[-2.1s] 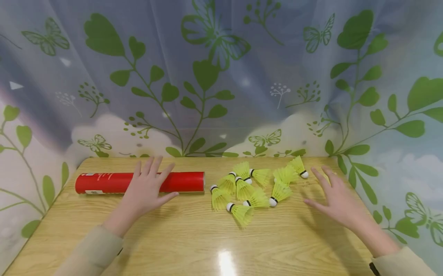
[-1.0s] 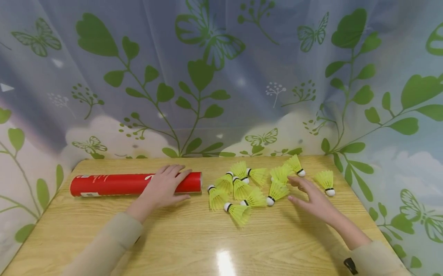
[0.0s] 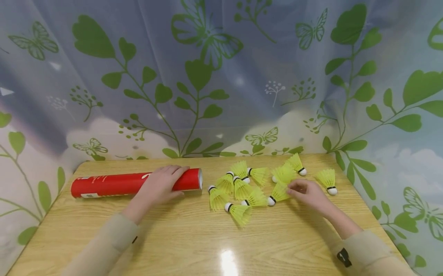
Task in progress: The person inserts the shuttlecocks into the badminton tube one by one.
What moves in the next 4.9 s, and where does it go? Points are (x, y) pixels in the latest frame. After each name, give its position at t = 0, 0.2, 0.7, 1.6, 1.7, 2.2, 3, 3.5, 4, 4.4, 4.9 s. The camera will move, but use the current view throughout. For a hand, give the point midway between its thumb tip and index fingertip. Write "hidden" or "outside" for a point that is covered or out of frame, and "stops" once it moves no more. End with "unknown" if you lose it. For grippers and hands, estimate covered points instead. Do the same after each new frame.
red badminton tube: (137, 183) (139, 183) (145, 182) (157, 182) (157, 182) (159, 182) (162, 181) (161, 181) (160, 182) (160, 183) (156, 183)
yellow shuttlecock: (279, 193) (281, 195) (284, 189) (268, 164) (264, 162) (237, 161) (215, 167) (213, 168) (211, 171) (211, 172) (207, 174)
left hand: (189, 179) (189, 177) (193, 175) (200, 174) (201, 174) (201, 173) (199, 171) (200, 172) (200, 174) (199, 174) (193, 175)
right hand: (283, 187) (284, 188) (288, 182) (277, 157) (273, 155) (247, 154) (221, 166) (215, 171) (211, 176) (213, 176) (227, 175)

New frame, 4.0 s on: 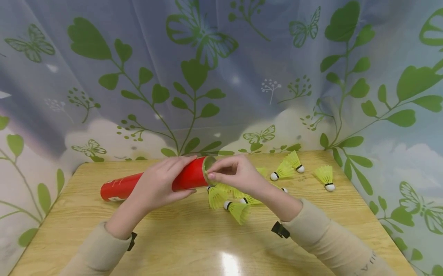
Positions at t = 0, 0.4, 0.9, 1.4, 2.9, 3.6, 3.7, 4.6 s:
yellow shuttlecock: (208, 169) (209, 170) (205, 173) (202, 172) (203, 176) (202, 176) stops
yellow shuttlecock: (217, 197) (217, 197) (217, 197) (217, 197) (217, 197) (223, 194) (225, 191) (236, 164)
left hand: (197, 172) (197, 173) (191, 174) (188, 173) stops
right hand: (209, 174) (210, 174) (224, 173) (227, 182) (224, 191) (231, 182) (232, 180) (249, 155)

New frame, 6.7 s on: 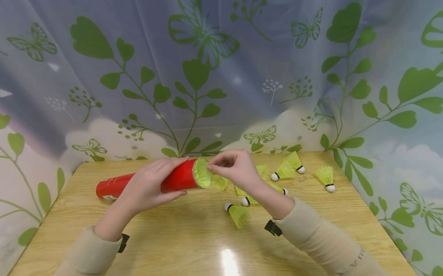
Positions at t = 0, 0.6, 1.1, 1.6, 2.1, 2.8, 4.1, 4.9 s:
yellow shuttlecock: (219, 182) (219, 182) (219, 182) (219, 182) (219, 182) (219, 182) (221, 176) (228, 171)
right hand: (208, 166) (205, 165) (212, 163) (221, 163) (225, 170) (224, 175) (224, 177) (233, 165)

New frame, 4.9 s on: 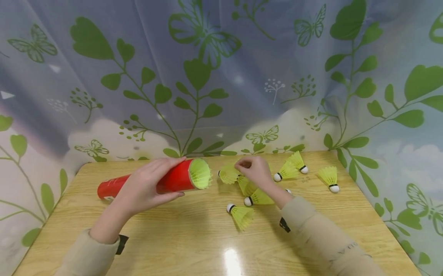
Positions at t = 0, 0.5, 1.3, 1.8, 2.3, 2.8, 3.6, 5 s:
yellow shuttlecock: (229, 173) (237, 163) (235, 156) (220, 168) (206, 174) (202, 175) (204, 177) (199, 174)
right hand: (235, 165) (245, 154) (248, 147) (231, 157) (217, 167) (210, 171) (213, 170) (246, 201)

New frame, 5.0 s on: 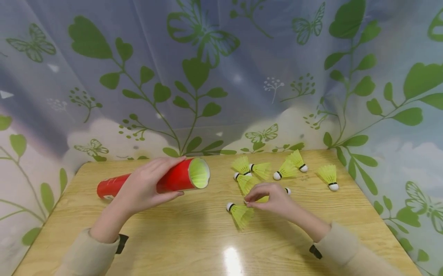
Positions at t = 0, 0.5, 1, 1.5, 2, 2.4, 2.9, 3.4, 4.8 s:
yellow shuttlecock: (240, 214) (240, 214) (240, 214) (243, 214) (246, 203) (247, 187) (244, 170) (237, 168) (206, 177)
right hand: (245, 199) (247, 204) (247, 205) (248, 200) (251, 189) (254, 175) (254, 162) (246, 156) (212, 166)

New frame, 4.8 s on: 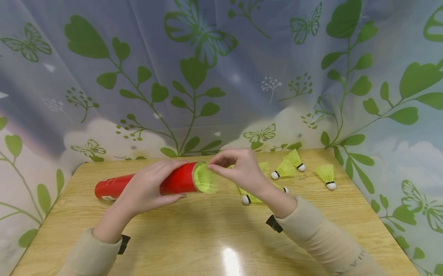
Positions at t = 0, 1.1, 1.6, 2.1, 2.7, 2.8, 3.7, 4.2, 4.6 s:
right hand: (210, 166) (203, 171) (209, 166) (235, 162) (255, 174) (255, 175) (251, 176) stops

